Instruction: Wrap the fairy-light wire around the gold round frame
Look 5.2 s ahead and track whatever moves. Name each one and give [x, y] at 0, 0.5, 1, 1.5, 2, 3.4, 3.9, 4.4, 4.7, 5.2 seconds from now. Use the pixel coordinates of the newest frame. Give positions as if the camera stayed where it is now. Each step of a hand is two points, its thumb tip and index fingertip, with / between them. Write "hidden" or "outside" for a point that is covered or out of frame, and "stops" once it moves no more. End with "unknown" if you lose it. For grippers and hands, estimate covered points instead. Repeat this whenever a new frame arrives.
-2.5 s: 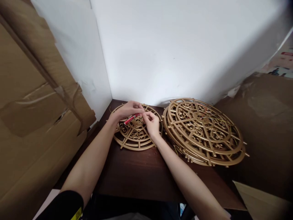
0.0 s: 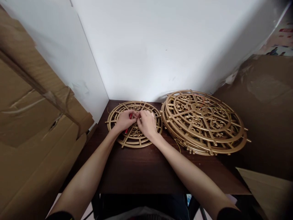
left hand: [136, 119]/[137, 118] [137, 119]/[138, 118] [136, 118]/[137, 118] [136, 118]/[136, 118] [136, 116]/[137, 116] [139, 113]/[137, 116] [138, 113]/[136, 116] [134, 109]/[132, 112] [130, 108]/[130, 111] [129, 107]/[129, 109]

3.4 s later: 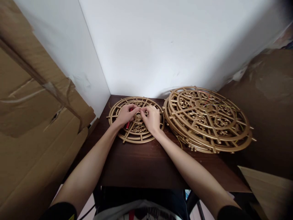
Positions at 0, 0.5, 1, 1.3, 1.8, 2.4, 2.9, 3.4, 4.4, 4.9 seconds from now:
left hand: [141, 109]/[138, 111] [140, 108]/[138, 111] [136, 104]/[133, 107] [132, 103]/[131, 106] [131, 102]/[130, 105] [128, 102]/[129, 104] stops
right hand: [142, 110]/[141, 113] [142, 110]/[141, 113] [142, 110]/[141, 112] [142, 110]/[141, 111] [143, 109]/[141, 111] [146, 109]/[144, 109] [146, 109]/[144, 109] [147, 108]/[145, 108] [147, 108]/[146, 109] [140, 111]/[139, 112]

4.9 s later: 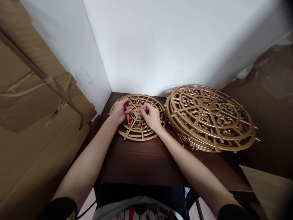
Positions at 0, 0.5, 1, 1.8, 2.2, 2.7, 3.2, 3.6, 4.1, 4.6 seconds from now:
red pen-shaped light: [127, 114] [127, 114] [127, 114] [124, 115] hidden hidden hidden [122, 113] stops
left hand: [129, 99]/[129, 101] [129, 99]/[129, 101] [129, 99]/[129, 102] [128, 97]/[128, 95] [133, 102]/[142, 100] [137, 102]/[138, 105] [135, 98]/[134, 100] [131, 92]/[131, 95] [128, 91]/[129, 94] [127, 90]/[128, 93]
right hand: [141, 109]/[140, 110] [143, 109]/[141, 111] [143, 110]/[142, 112] [143, 108]/[141, 108] [142, 109]/[139, 110] [146, 108]/[144, 105] [147, 110]/[141, 107] [145, 111]/[143, 113] stops

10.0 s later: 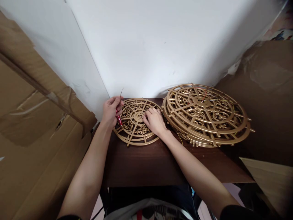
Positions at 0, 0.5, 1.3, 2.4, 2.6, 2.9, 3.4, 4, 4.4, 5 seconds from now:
red pen-shaped light: [119, 119] [120, 119] [122, 122] [127, 122] [128, 122] [130, 114] [132, 118] [132, 119] stops
short thin gold wire: [121, 94] [122, 94] [134, 101] [142, 110] [145, 108] [144, 107] hidden hidden hidden hidden
left hand: [122, 97]/[123, 99] [122, 97]/[123, 100] [134, 103]/[135, 105] [142, 114]/[141, 112] [135, 114]/[135, 105] [130, 112]/[129, 101] [139, 111]/[139, 108] [140, 112]/[141, 108] [140, 113]/[143, 108] [140, 115]/[143, 110]
right hand: [144, 116]/[145, 118] [145, 115]/[145, 117] [143, 113]/[140, 110] [143, 110]/[145, 112] [146, 108]/[148, 111] [144, 109]/[145, 111] [143, 110]/[142, 110] [141, 112]/[141, 113] stops

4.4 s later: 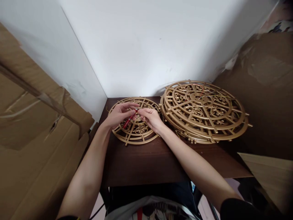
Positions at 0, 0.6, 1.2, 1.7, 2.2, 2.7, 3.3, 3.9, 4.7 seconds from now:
left hand: [137, 112]/[140, 106] [137, 114]/[140, 109] [137, 113]/[139, 110] [137, 110]/[137, 108] [134, 107]/[134, 104] [139, 109]/[139, 105] stops
right hand: [138, 111]/[138, 113] [139, 112]/[139, 113] [138, 111]/[139, 113] [137, 112]/[137, 112] [138, 114]/[136, 115] [145, 108]/[142, 109] stops

